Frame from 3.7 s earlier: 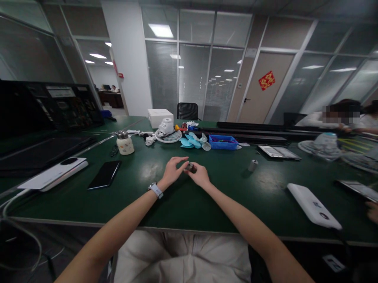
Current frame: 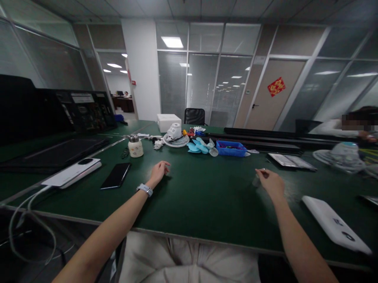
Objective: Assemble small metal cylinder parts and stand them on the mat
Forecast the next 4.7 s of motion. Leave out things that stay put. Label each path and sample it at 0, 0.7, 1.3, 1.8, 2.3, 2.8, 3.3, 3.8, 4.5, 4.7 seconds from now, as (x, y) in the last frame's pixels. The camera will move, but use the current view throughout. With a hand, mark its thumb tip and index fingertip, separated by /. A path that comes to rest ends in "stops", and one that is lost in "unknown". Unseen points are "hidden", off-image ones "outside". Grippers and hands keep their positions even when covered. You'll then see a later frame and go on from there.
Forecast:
small metal cylinder: (265, 174) (265, 174) (265, 174) (231, 161) (185, 173) (186, 173) (189, 174) (196, 172) stops
left hand: (165, 163)/(170, 165) (165, 164)/(170, 165) (166, 164)/(170, 166) (169, 166)/(174, 167) (183, 169)/(184, 167) (175, 168)/(175, 167) (171, 165)/(172, 168) (166, 165)/(171, 166) (166, 171)/(169, 175) (166, 171)/(168, 174)
right hand: (257, 171)/(258, 172) (267, 169)/(269, 170) (260, 175)/(263, 174) (227, 163)/(230, 159) (179, 177)/(182, 172) (182, 178)/(185, 172) (187, 174)/(189, 170) (197, 167)/(194, 167) (200, 166)/(197, 168) (197, 167)/(196, 168)

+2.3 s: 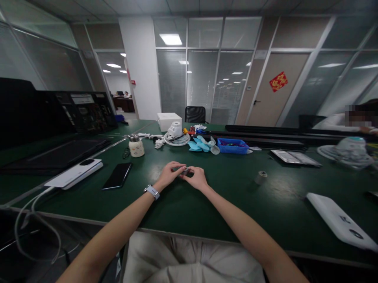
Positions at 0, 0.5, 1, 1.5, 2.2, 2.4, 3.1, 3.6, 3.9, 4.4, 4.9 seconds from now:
small metal cylinder: (186, 172) (187, 172) (190, 173) (197, 170) (199, 168) (199, 169) (210, 163) (279, 168) (274, 172) (271, 174) (271, 174)
left hand: (184, 168)/(185, 166) (176, 167)/(176, 166) (172, 165)/(173, 167) (166, 164)/(172, 165) (167, 170)/(170, 174) (166, 170)/(169, 173) (167, 171)/(171, 174) (167, 171)/(171, 174) (167, 171)/(171, 174) (164, 169)/(169, 171) (164, 170)/(168, 172)
right hand: (180, 176)/(184, 171) (183, 177)/(186, 171) (188, 173)/(190, 169) (198, 166)/(195, 166) (201, 165)/(199, 166) (198, 166)/(197, 166) (210, 157)/(215, 162) (270, 168)/(281, 169) (266, 173)/(275, 172) (232, 151)/(233, 145) (175, 173)/(176, 173)

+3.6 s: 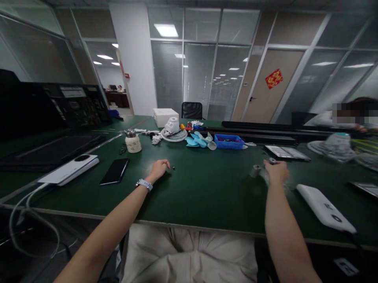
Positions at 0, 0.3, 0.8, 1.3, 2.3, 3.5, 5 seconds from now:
small metal cylinder: (255, 171) (255, 171) (255, 171) (255, 171) (255, 171) (238, 160) (189, 160)
small metal cylinder: (272, 162) (267, 166) stops
tiny dark metal part: (174, 168) (174, 168) (174, 168) (174, 167) (266, 162) hidden hidden
left hand: (165, 166)/(169, 169) (165, 166)/(169, 169) (162, 164)/(167, 166) (162, 165)/(166, 167) (162, 165)/(167, 167) (167, 164)/(171, 167) (179, 158)/(178, 158)
right hand: (264, 162)/(274, 163) (260, 166)/(268, 166) (229, 145)/(230, 140) (173, 168)/(174, 168) (268, 161)/(269, 162) (230, 162)/(234, 157) (184, 166)/(189, 156)

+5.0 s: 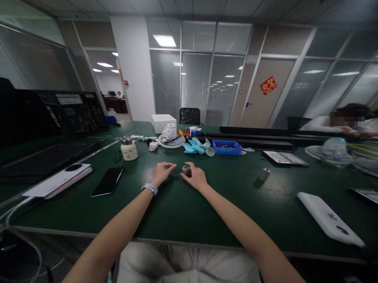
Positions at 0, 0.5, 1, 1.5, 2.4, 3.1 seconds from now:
small metal cylinder: (186, 169) (187, 170) (187, 171) (191, 168) (199, 167) (196, 166)
left hand: (176, 166)/(175, 166) (169, 162)/(169, 164) (169, 163)/(171, 166) (170, 164)/(171, 166) stops
right hand: (182, 175)/(186, 164) (182, 175)/(186, 169) (181, 176)/(185, 170) (188, 167)/(188, 169) (200, 161)/(193, 164) (198, 166)/(194, 164)

